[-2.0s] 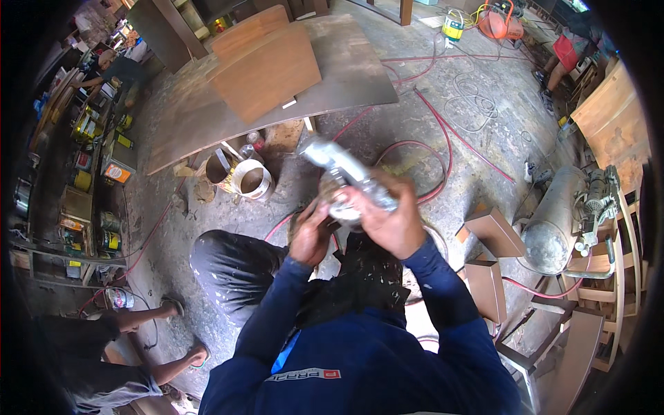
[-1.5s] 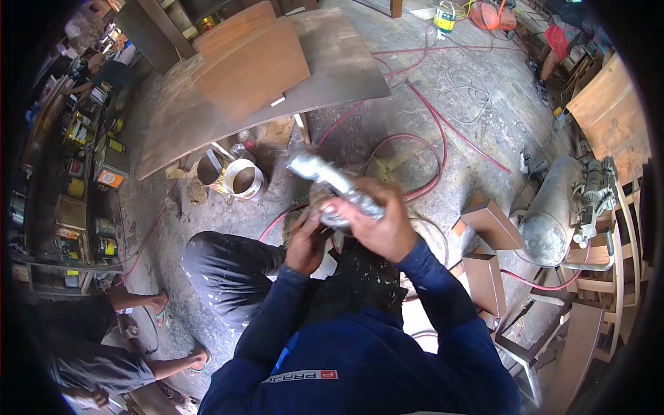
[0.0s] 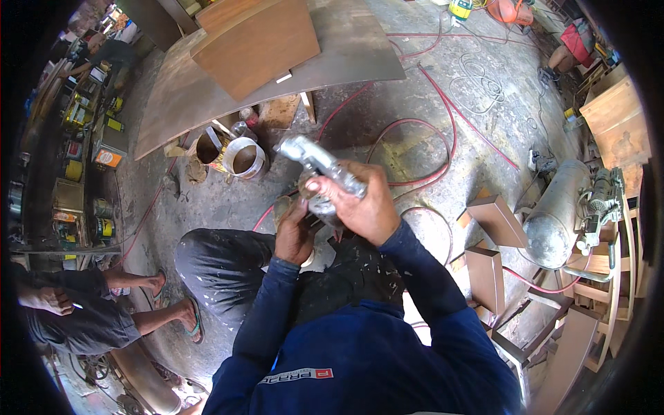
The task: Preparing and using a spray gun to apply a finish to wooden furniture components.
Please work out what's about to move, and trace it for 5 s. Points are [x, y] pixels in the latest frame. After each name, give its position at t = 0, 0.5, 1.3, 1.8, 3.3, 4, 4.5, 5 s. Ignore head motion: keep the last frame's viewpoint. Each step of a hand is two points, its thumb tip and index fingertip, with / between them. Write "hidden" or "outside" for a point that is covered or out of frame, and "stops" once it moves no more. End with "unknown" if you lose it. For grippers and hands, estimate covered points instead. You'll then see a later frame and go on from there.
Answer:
metal spray gun with paint cup: [320, 174] [384, 147] [439, 116] [428, 137] [420, 131] [471, 153] [443, 222] [452, 253]
left hand: [300, 201]/[311, 191] [357, 174]/[366, 169] [395, 137]/[401, 131] [393, 153]/[401, 150] [384, 164]/[389, 147] [342, 155]/[343, 141] [232, 5]/outside [230, 23]/[237, 24]
right hand: [317, 184]/[324, 175] [383, 150]/[387, 153] [447, 125]/[445, 127] [430, 137]/[433, 136] [423, 130]/[419, 129] [477, 150]/[478, 162] [451, 218]/[452, 225] [458, 246]/[464, 252]

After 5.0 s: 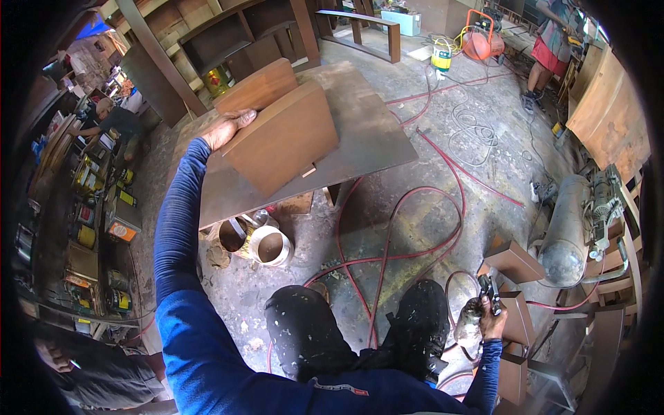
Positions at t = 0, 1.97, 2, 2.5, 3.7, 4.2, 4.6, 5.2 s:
metal spray gun with paint cup: [479, 306] [457, 221] [459, 219] [442, 252] [456, 239] [474, 305] [476, 323] [462, 309]
thick brown wooden panel: [282, 140] [314, 138] stops
thick reddish-brown wooden panel: [256, 87] [256, 87] [256, 87] [256, 87] [256, 87] [266, 109] [256, 105] [250, 115]
left hand: [254, 114]/[258, 113] [407, 237]/[415, 231] [408, 236]/[416, 230] [417, 264]/[430, 259] [410, 252]/[403, 242] [257, 117]/[267, 72] [251, 114]/[245, 115] [351, 207]/[335, 191]
right hand: [485, 299]/[490, 301] [494, 235]/[470, 230] [498, 234]/[473, 229] [452, 251]/[450, 242] [466, 262]/[481, 242] [476, 304]/[477, 303] [477, 323]/[477, 324] [464, 307]/[463, 305]

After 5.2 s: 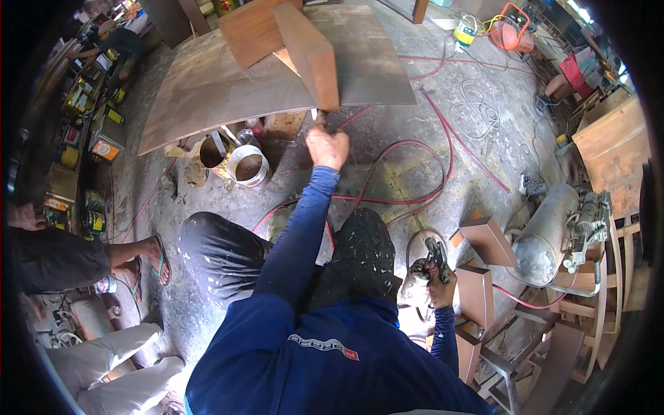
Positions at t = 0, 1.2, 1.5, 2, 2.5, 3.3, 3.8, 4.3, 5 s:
metal spray gun with paint cup: [428, 268] [408, 189] [392, 177] [421, 158] [444, 144] [445, 175] [438, 203] [408, 173] [388, 208]
left hand: [336, 133]/[324, 115] [288, 115]/[283, 105] [299, 129]/[294, 123] [373, 150]/[385, 153] [398, 147]/[406, 149] [404, 175]/[419, 172] [406, 205]/[423, 207] [371, 166]/[386, 158] [362, 198]/[386, 197]
right hand: [431, 266]/[431, 264] [405, 187]/[408, 183] [396, 168]/[393, 176] [438, 182]/[437, 171] [468, 146]/[453, 145] [460, 188]/[457, 185] [445, 213]/[447, 208] [409, 205]/[422, 183] [381, 241]/[407, 215]

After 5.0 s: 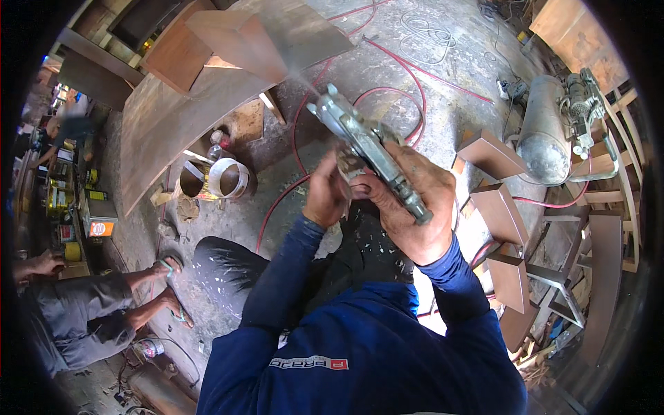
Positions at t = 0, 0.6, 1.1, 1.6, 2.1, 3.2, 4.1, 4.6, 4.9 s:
metal spray gun with paint cup: [361, 150] [380, 158] [385, 168] [397, 135] [391, 152] [412, 147] [254, 161] stops
left hand: [335, 154]/[360, 145] [350, 157]/[375, 153] [362, 177]/[384, 172] [367, 143]/[388, 139] [364, 165]/[380, 165] [295, 130]/[298, 119] [188, 182]/[190, 176] [193, 157]/[195, 150] [185, 149]/[186, 142]
right hand: [358, 182]/[376, 144] [380, 189]/[398, 148] [383, 182]/[394, 157] [398, 149]/[412, 124] [398, 159]/[405, 149] [403, 148]/[419, 141] [256, 166]/[260, 154] [265, 174]/[271, 158] [270, 182]/[276, 157]

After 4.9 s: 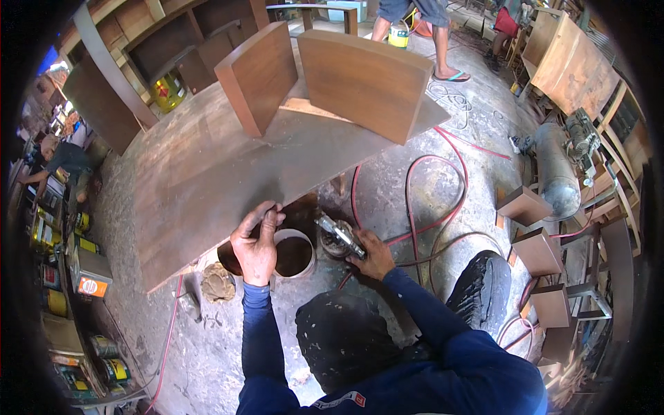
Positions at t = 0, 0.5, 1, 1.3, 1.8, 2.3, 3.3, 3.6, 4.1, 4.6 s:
metal spray gun with paint cup: [337, 237] [337, 238] [337, 238] [337, 238] [337, 238] [337, 238] [338, 242] [360, 249] [441, 242] [492, 243]
thick reddish-brown wooden panel: [259, 78] [259, 78] [259, 78] [259, 78] [259, 78] [259, 78] [254, 75] [252, 74] [284, 68] [257, 75]
left hand: [272, 213]/[272, 203] [305, 135]/[295, 122] [320, 120]/[300, 105] [319, 121]/[300, 106] [294, 138]/[287, 98] [281, 139]/[269, 105] [266, 111]/[240, 101] [246, 117]/[239, 108] [277, 70]/[256, 53] [214, 82]/[187, 67]
right hand: [349, 259]/[356, 231] [385, 133]/[398, 97] [307, 71]/[316, 18] [329, 76]/[311, 25] [348, 87]/[305, 40] [400, 167]/[403, 143] [344, 251]/[342, 236] [365, 254]/[365, 248] [438, 258]/[439, 236] [487, 250]/[488, 233]

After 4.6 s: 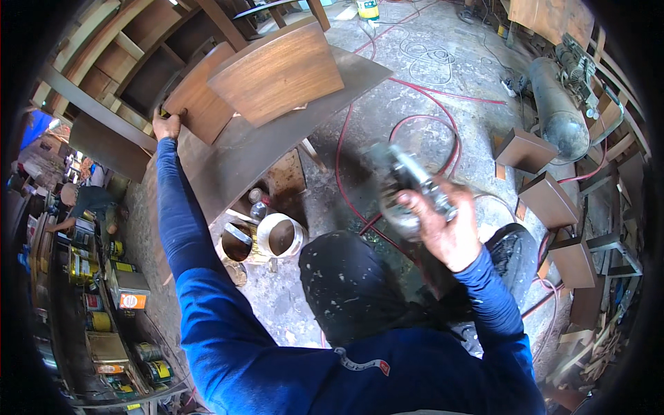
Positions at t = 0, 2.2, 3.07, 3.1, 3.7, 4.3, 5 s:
metal spray gun with paint cup: [410, 189] [397, 222] [420, 207] [417, 207] [361, 208] [330, 167] [323, 218]
thick reddish-brown wooden panel: [201, 96] [197, 84] stops
torn stained cardboard sheet: [285, 174] [308, 153] [160, 141] [163, 137] [198, 121] stops
left hand: [183, 108]/[160, 103] [279, 173]/[287, 169] [117, 197]/[119, 176] [127, 185]/[128, 163] [166, 145]/[152, 142] [181, 192]/[182, 196] [170, 188]/[169, 190]
right hand: [402, 198]/[413, 178] [401, 236]/[406, 213] [420, 210]/[428, 210] [418, 211]/[426, 211] [365, 226]/[373, 199] [334, 204]/[346, 165] [301, 229]/[335, 214]

